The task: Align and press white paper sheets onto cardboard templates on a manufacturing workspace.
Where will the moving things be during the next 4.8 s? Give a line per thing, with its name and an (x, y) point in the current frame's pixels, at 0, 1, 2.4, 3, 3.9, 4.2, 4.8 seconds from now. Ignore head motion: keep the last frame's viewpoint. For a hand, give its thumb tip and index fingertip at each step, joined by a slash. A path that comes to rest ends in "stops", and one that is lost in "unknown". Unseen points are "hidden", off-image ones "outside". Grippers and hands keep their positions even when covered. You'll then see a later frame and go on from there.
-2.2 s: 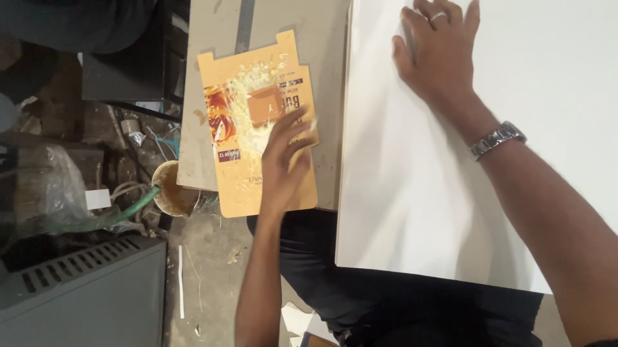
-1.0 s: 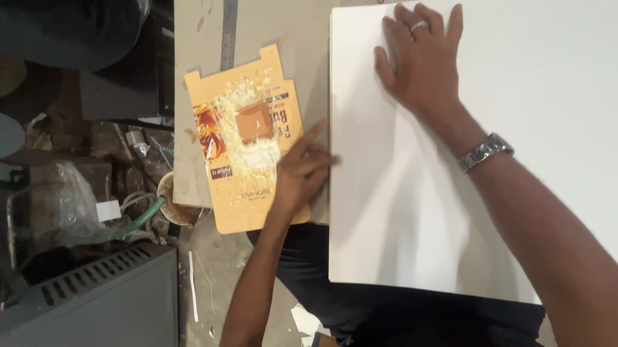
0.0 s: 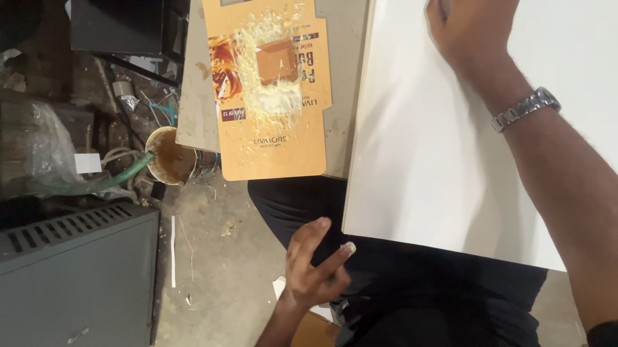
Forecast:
large white paper sheet: (502, 111) (502, 111) (563, 125) (488, 9) outside outside outside
left hand: (340, 260)/(353, 245) (396, 236)/(438, 200) (471, 255)/(511, 225) (405, 224)/(386, 201) (408, 216)/(395, 197) (401, 219)/(386, 199) (394, 216)/(379, 195)
right hand: (437, 6)/(447, 13) (474, 274)/(474, 207) (518, 254)/(509, 206) (456, 133)/(452, 88) outside outside outside

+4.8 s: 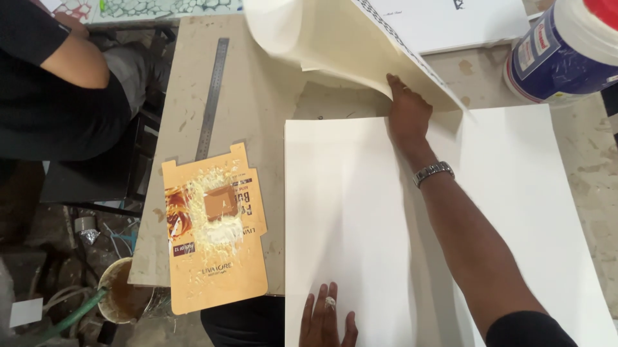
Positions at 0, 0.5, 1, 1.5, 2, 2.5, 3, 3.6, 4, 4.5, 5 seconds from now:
large white paper sheet: (352, 43) (376, 46) (359, 46) (359, 44) (359, 53) (390, 39) stops
left hand: (349, 315)/(329, 295) (350, 317)/(328, 297) (346, 317)/(323, 297) (346, 318)/(323, 297) (347, 317)/(326, 298) (346, 315)/(325, 295) (351, 306)/(327, 285) (253, 238)/(236, 218) (254, 240)/(241, 223) (254, 258)/(247, 247) (257, 193)/(264, 169)
right hand: (401, 95)/(392, 75) (402, 96)/(399, 78) (406, 96)/(402, 76) (408, 94)/(404, 75) (406, 98)/(404, 70) (392, 88)/(388, 79) (332, 168)/(331, 149) (337, 165)/(339, 145) (335, 163)/(337, 143) stops

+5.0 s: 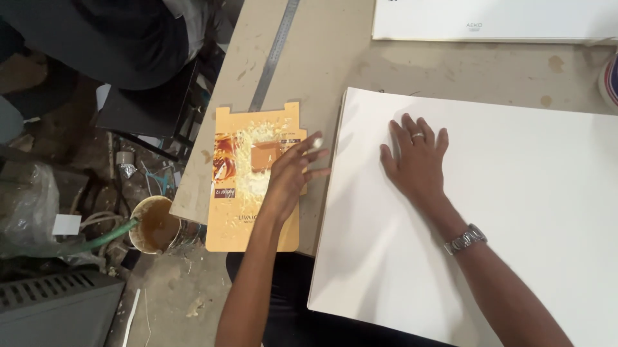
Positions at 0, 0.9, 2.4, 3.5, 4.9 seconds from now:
left hand: (306, 160)/(316, 138) (344, 103)/(351, 90) (321, 198)/(334, 188) (304, 286)/(315, 277) (321, 229)/(328, 222)
right hand: (385, 149)/(395, 123) (386, 147)/(396, 120) (390, 141)/(398, 119) (396, 140)/(405, 130) (397, 144)/(405, 124)

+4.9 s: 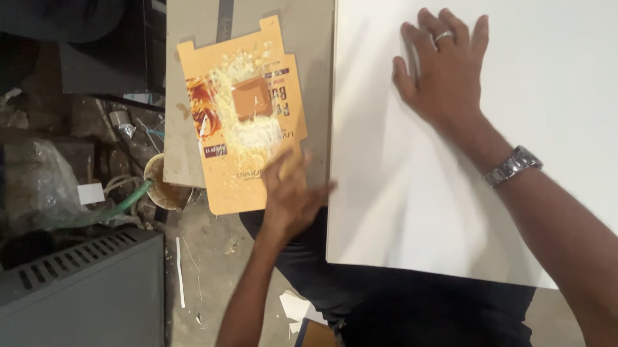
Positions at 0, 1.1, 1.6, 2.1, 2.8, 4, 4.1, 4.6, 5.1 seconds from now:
large white paper sheet: (492, 125) (477, 138) (512, 61) outside outside outside outside outside outside
left hand: (326, 192)/(332, 185) (433, 285)/(469, 284) (351, 256)/(296, 277) (362, 237)/(321, 226) (283, 166)/(260, 148) (252, 214)/(266, 173) (262, 209)/(261, 175) (293, 226)/(263, 199) (272, 240)/(280, 184)
right hand: (405, 65)/(412, 32) (490, 280)/(491, 230) (459, 181)/(456, 143) (439, 31)/outside (483, 5)/outside outside outside outside outside

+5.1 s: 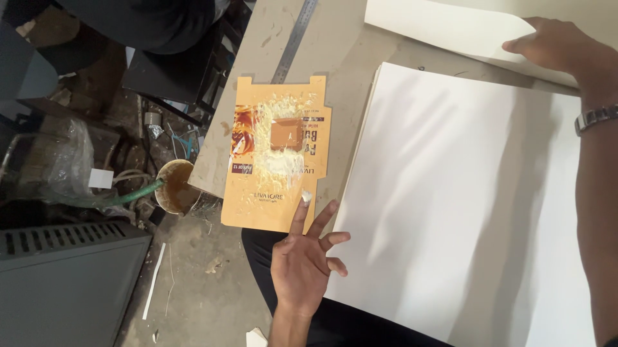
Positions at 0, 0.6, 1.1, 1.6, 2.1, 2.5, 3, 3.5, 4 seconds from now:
large white paper sheet: (488, 31) hidden hidden outside outside outside outside hidden hidden
left hand: (292, 236)/(309, 195) (302, 233)/(307, 197) (348, 143)/(353, 116) (388, 82)/(394, 64) (386, 85)/(393, 74) (386, 75)/(396, 61) (381, 100)/(390, 90) (360, 170)/(371, 166) (335, 248)/(343, 250)
right hand: (509, 47)/(521, 24) (428, 93)/(436, 75) (420, 120)/(429, 94) (422, 123)/(432, 98) (423, 123)/(435, 98) (424, 124)/(437, 99) (425, 124)/(438, 98) (428, 123)/(439, 100) (438, 121)/(442, 106)

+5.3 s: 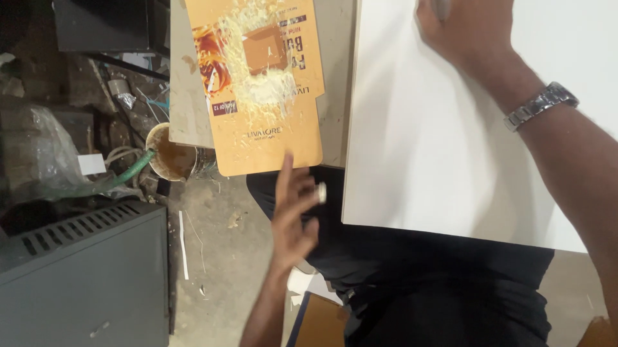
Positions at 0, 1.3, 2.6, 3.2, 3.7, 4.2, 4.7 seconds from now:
large white paper sheet: (497, 111) (497, 111) (497, 111) (497, 111) (514, 100) (549, 33) outside
left hand: (319, 217)/(327, 195) outside (329, 220)/(355, 218) (398, 218)/(438, 189) (423, 233)/(457, 208) (340, 218)/(266, 226) (335, 208)/(270, 207)

